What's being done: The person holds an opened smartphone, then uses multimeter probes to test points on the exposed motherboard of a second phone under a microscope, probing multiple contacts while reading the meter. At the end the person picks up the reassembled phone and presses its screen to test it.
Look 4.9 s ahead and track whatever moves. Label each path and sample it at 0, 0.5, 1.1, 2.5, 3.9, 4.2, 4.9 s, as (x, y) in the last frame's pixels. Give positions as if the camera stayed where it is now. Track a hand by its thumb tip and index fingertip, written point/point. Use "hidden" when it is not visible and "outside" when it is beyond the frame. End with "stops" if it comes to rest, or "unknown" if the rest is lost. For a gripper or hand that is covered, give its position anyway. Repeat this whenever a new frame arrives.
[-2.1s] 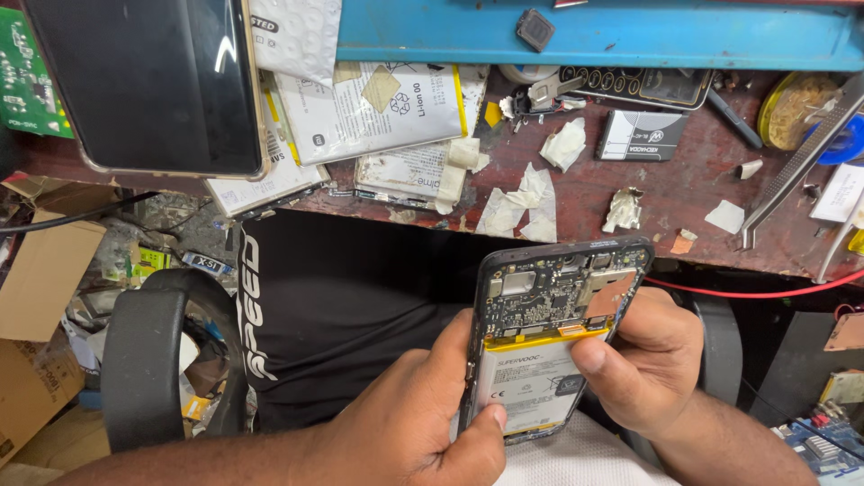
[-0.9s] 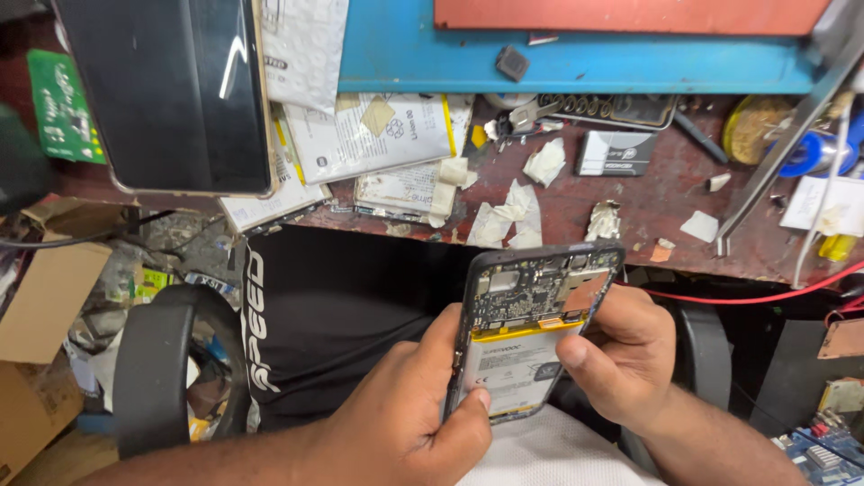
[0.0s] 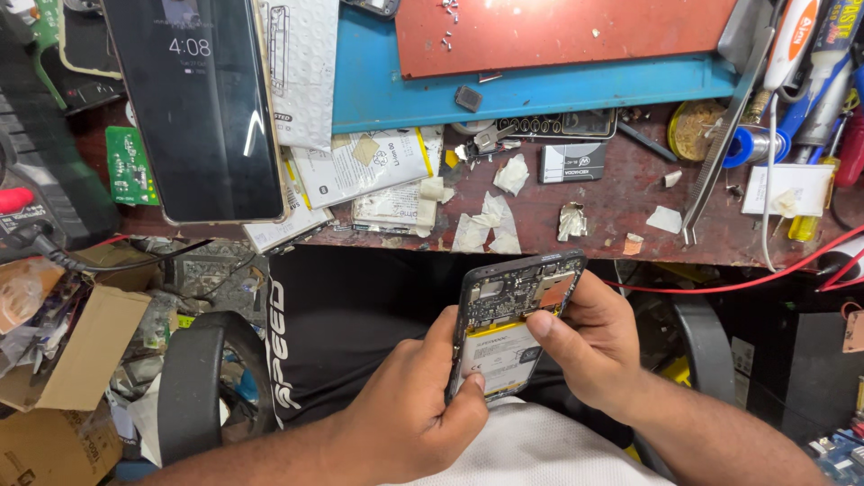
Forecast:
opened smartphone with exposed battery: (510, 331) (518, 325) (522, 326) (445, 254) (408, 176) (445, 173) (460, 176)
red charging cable with white plug: (715, 289) (715, 289) (715, 289) (715, 289) (698, 246) (665, 266) (732, 299)
left hand: (476, 384)/(487, 326) (481, 380)/(483, 317) (487, 382)/(489, 326) (449, 333)/(437, 255) (408, 226)/(394, 158) (438, 222)/(426, 151) (464, 232)/(436, 156)
right hand: (542, 321)/(523, 293) (547, 316)/(532, 293) (554, 313)/(539, 291) (527, 340)/(495, 276) (541, 259)/(537, 239) (493, 242)/(501, 237) (544, 272)/(523, 264)

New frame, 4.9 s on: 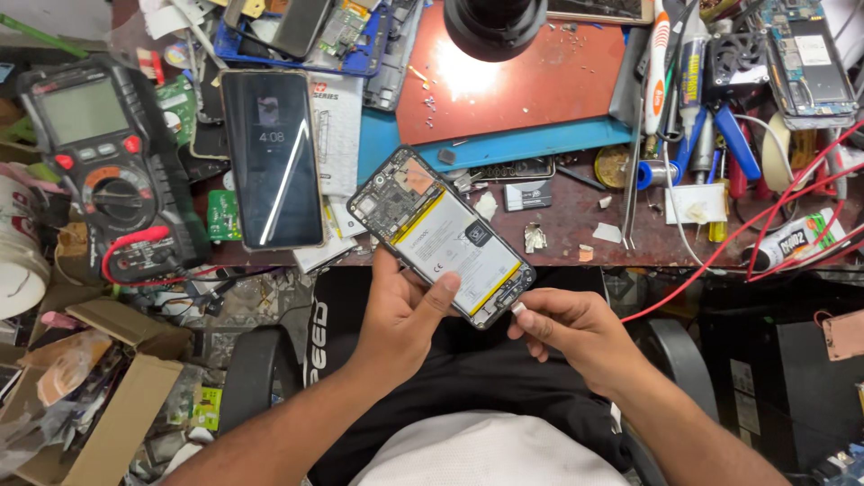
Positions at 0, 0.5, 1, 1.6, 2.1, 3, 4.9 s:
opened smartphone with exposed battery: (440, 236) (440, 252) (447, 240) (551, 132) (527, 112) stops
red charging cable with white plug: (648, 308) (653, 312) (697, 303) (738, 288) (679, 187) stops
black and red digital multimeter: (111, 173) (111, 173) (111, 173) (111, 173) (111, 173) (167, 180) (141, 191)
left hand: (449, 280)/(425, 226) (452, 303)/(424, 253) (459, 282)/(436, 251) (533, 283)/(534, 230) (291, 198)/(283, 203) (158, 215)/(180, 200) unknown
right hand: (526, 315)/(509, 311) (509, 331)/(499, 325) (504, 328)/(525, 238) (600, 187)/(601, 99) (596, 157)/(603, 60) (313, 294)/(331, 237) (659, 340)/(640, 318)

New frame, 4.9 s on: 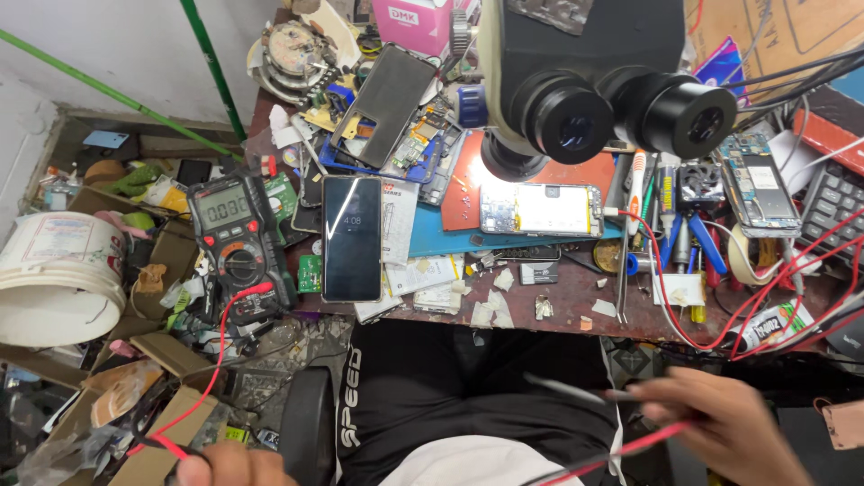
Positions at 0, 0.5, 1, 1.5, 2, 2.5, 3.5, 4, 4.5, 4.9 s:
black and red digital multimeter: (240, 250) (240, 250) (248, 234) (255, 219) (248, 238) stops
grey probe with black lead: (574, 392) (580, 402) (588, 414) (598, 431) (552, 416) (321, 463) (445, 481) (427, 267) (448, 250) (456, 246)
grey probe with red lead: (661, 435) (681, 428) (707, 419) (742, 407) (805, 452) (645, 457) outside (610, 304) (578, 291) (573, 288)
right hand: (661, 412)/(643, 390) (781, 402)/(766, 371) unknown

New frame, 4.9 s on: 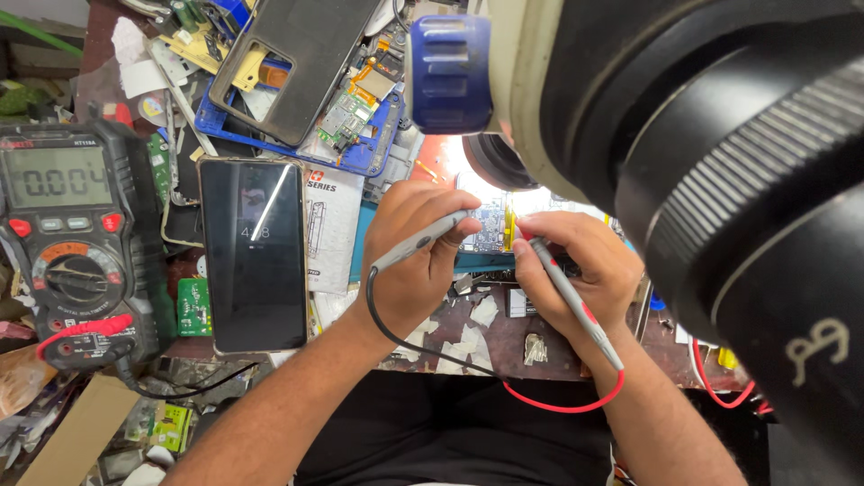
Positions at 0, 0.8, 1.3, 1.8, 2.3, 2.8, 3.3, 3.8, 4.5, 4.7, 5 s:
grey probe with black lead: (421, 240) (424, 234) (433, 229) (447, 216) (463, 202) (466, 200) (466, 200) (445, 215) stops
grey probe with red lead: (572, 300) (560, 303) (557, 297) (551, 296) (551, 285) (549, 284) (548, 286) (557, 296) stops
left hand: (483, 222)/(471, 205) (486, 213)/(473, 202) (487, 209)/(475, 197) (485, 205)/(476, 197) (490, 198)/(481, 192) (494, 197)/(485, 192) (493, 196)/(484, 190) (489, 203)/(481, 194) stops
right hand: (522, 242)/(531, 223) (500, 249)/(513, 232) (498, 246)/(510, 232) (495, 236)/(508, 229) (497, 227)/(513, 218) (499, 223)/(513, 219) (498, 225)/(512, 221) (503, 232)/(518, 230) stops

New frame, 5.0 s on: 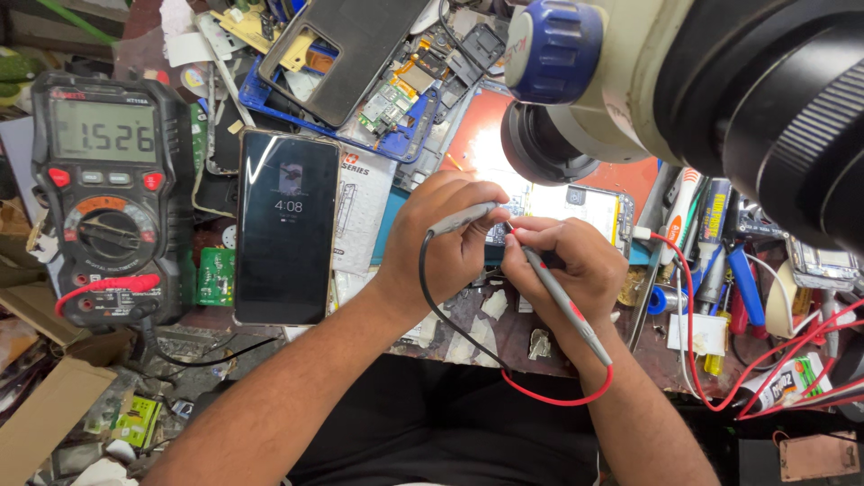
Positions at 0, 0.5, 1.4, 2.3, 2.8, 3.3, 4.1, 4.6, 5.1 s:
grey probe with black lead: (463, 219) (476, 208) hidden (475, 208) stops

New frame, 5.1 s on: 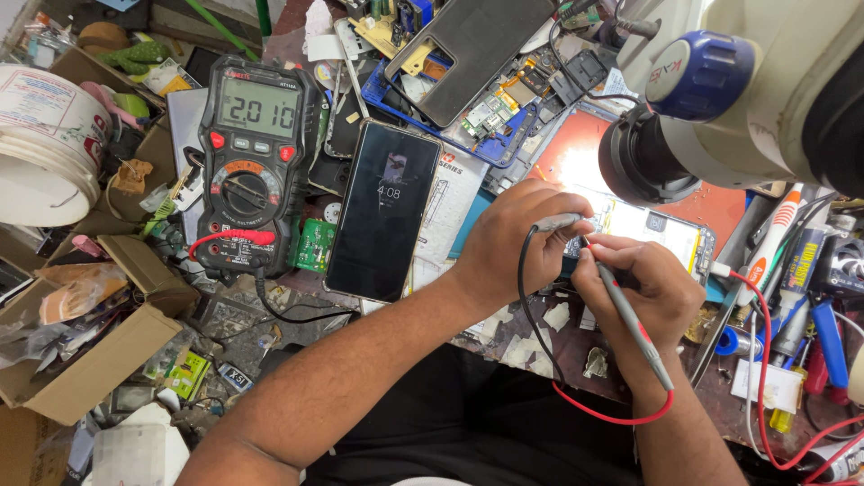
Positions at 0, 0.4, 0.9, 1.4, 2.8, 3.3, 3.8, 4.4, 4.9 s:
right hand: (585, 252)/(598, 250) (584, 252)/(600, 251) (585, 253)/(599, 250) (585, 253)/(600, 249) (589, 262)/(607, 268) (587, 259)/(605, 264) (589, 254)/(606, 256) (590, 248)/(606, 250) (589, 248)/(605, 249)

